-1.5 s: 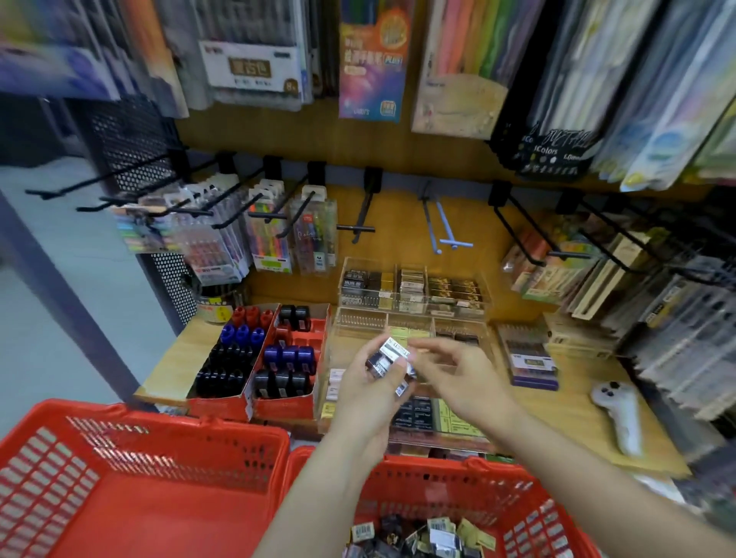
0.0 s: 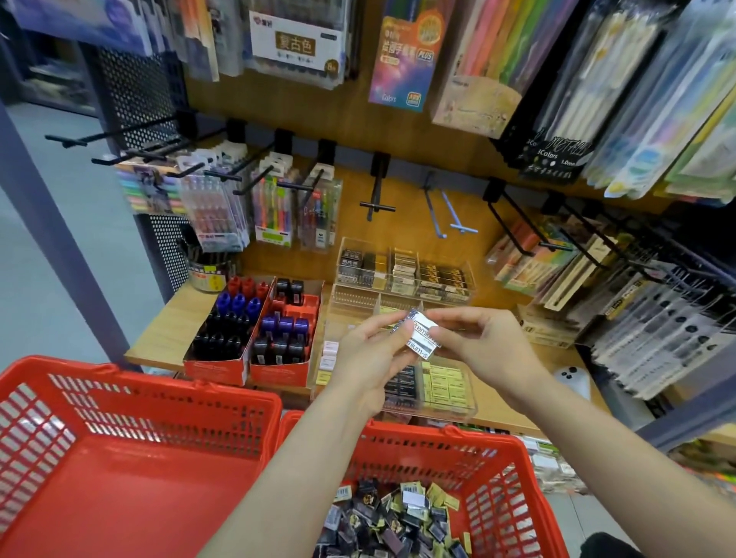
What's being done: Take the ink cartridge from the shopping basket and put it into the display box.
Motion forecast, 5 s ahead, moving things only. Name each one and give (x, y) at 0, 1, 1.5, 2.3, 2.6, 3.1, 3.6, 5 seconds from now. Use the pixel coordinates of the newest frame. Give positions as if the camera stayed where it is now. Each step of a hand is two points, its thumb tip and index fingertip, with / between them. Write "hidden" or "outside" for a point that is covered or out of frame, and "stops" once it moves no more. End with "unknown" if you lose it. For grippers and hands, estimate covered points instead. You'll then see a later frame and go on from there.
small white cartridge box: (421, 343) (416, 266) hidden hidden hidden hidden hidden hidden
small white cartridge box: (420, 323) (377, 291) (379, 292) (402, 275) hidden hidden hidden hidden
left hand: (416, 326)/(411, 315) (372, 294)/(364, 285) (372, 299)/(366, 289) (374, 302)/(376, 293) (389, 344)/(401, 321) (387, 377)/(405, 342) outside/(373, 532) (343, 493)/(352, 488)
right hand: (431, 331)/(422, 316) (418, 268)/(421, 260) (400, 259)/(402, 256) (402, 269)/(405, 268) (404, 270)/(401, 273) (429, 345)/(423, 310) outside/(454, 545) (382, 543)/(395, 532)

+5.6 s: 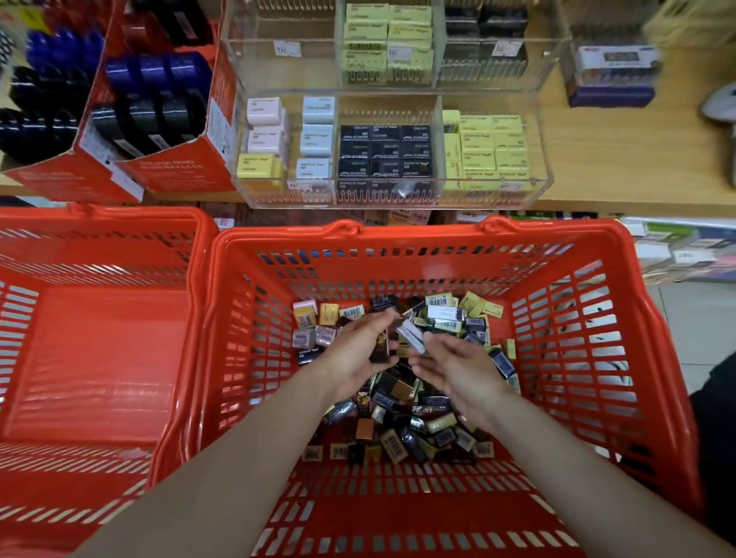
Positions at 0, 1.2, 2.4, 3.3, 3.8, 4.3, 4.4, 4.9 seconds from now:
small white cartridge boxes: (411, 336) (457, 294) outside outside outside outside outside outside
small dark cartridge box with barcode: (381, 345) (384, 290) (517, 38) outside (310, 10) outside outside outside
left hand: (395, 314)/(405, 320) (395, 249)/(416, 252) (536, 51)/(504, 66) outside outside outside outside outside
right hand: (423, 337)/(413, 338) (462, 296)/(439, 295) unknown

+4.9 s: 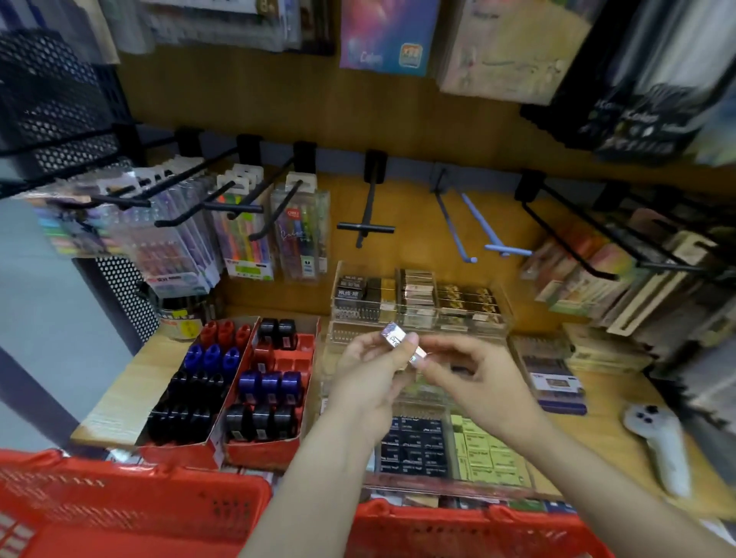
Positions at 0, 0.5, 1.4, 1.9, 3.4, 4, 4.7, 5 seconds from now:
small dark cartridge box with barcode: (403, 343) (412, 323) (439, 288) (500, 292) hidden hidden hidden hidden
left hand: (419, 343)/(397, 332) (416, 350)/(400, 324) (435, 295)/(425, 280) (437, 335)/(430, 283) (440, 451)/(443, 418) outside outside outside
right hand: (415, 365)/(411, 341) (426, 328)/(425, 315) (437, 300)/(437, 278) (492, 295)/(500, 286) (543, 406)/(515, 410) outside outside outside

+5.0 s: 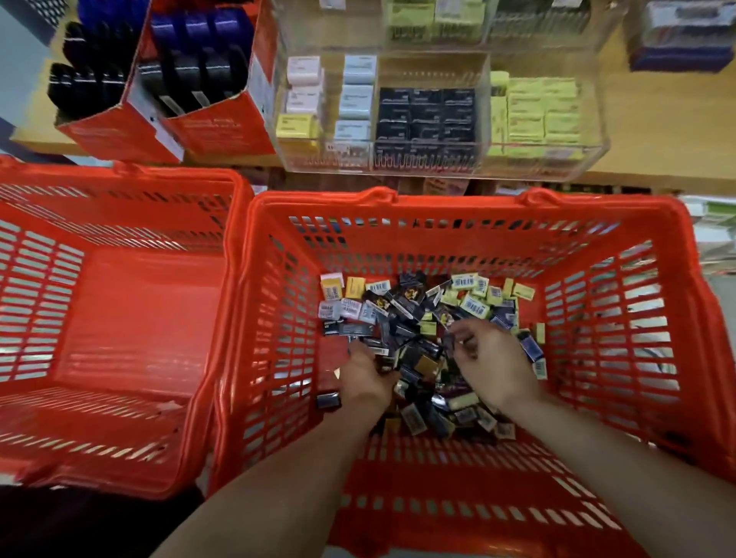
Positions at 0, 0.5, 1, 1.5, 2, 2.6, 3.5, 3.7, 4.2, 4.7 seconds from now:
black and gold cartridge box: hidden hidden (409, 295) (411, 299) (421, 289) (441, 267) outside hidden hidden outside
black and gold cartridge boxes: hidden hidden hidden (349, 303) (354, 309) (378, 317) (314, 92) (326, 11) outside outside
left hand: (397, 371)/(373, 361) (351, 295)/(357, 293) (387, 308)/(366, 282) (378, 320)/(361, 289) (353, 314)/(353, 299) (411, 239)/(408, 268) (436, 69)/(430, 30) outside outside outside
right hand: (455, 346)/(448, 328) (399, 307)/(400, 293) (443, 292)/(435, 283) (412, 301)/(420, 287) (391, 306)/(403, 302) (415, 280)/(435, 269) (694, 157)/(684, 13) unknown

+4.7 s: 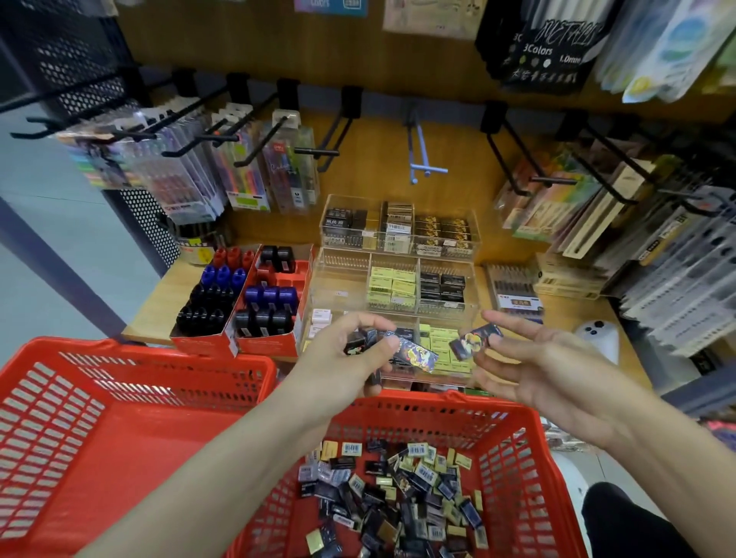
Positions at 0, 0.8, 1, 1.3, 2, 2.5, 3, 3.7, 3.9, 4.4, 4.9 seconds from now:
black and gold cartridge box: (475, 342) (443, 349) (442, 345) (446, 329) (431, 259) (452, 224) hidden hidden hidden hidden hidden
black and gold cartridge boxes: (366, 342) (389, 344) (385, 341) (381, 332) (396, 259) (393, 278) (393, 293) (398, 282) (398, 280) (400, 303) (368, 329)
left hand: (396, 335)/(399, 326) (438, 341)/(434, 332) (434, 335)/(427, 333) (426, 318)/(419, 320) (432, 248)/(422, 252) (416, 266)/(414, 262) (416, 277)/(413, 276) (405, 276)/(410, 262) (406, 277)/(408, 261) (393, 312)/(386, 274) (378, 340)/(390, 315)
right hand: (483, 346)/(471, 314) (442, 352)/(436, 334) (439, 357)/(434, 323) (443, 354)/(445, 320) (426, 282)/(427, 238) (445, 235)/(454, 213) (426, 236)/(440, 222) (420, 231)/(429, 217) (423, 227)/(421, 210) (424, 319)/(427, 290) (470, 341)/(450, 316)

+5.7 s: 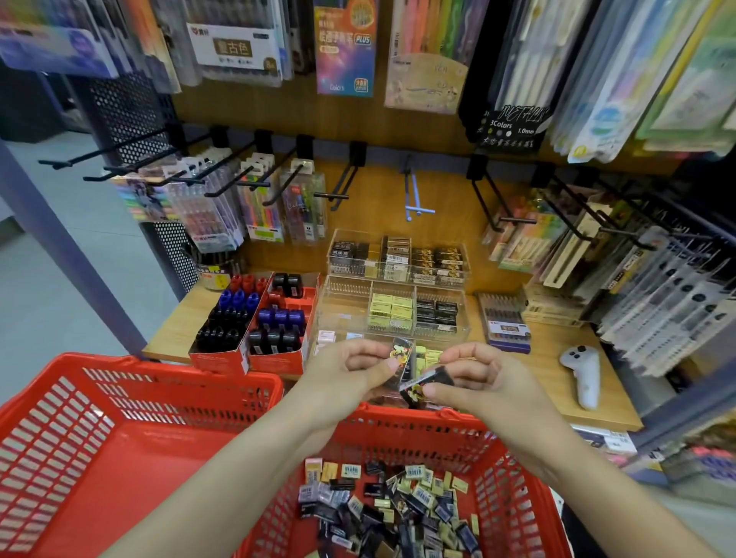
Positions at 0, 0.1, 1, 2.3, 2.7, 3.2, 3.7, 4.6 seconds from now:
black and gold cartridge boxes: (412, 374) (418, 375) (419, 375) (450, 256) (445, 251) (434, 264) (446, 255) (446, 255)
left hand: (397, 363)/(395, 354) (407, 374)/(404, 366) (402, 366)/(409, 358) (411, 283)/(410, 250) (415, 296)/(418, 254) (410, 301)/(417, 254) (410, 299)/(416, 255) (407, 316)/(418, 301)
right hand: (424, 395)/(435, 361) (430, 381)/(433, 355) (410, 400)/(417, 352) (440, 268)/(451, 246) (433, 253)/(442, 241) (442, 260)/(430, 254) (457, 284)/(428, 256) (442, 305)/(431, 279)

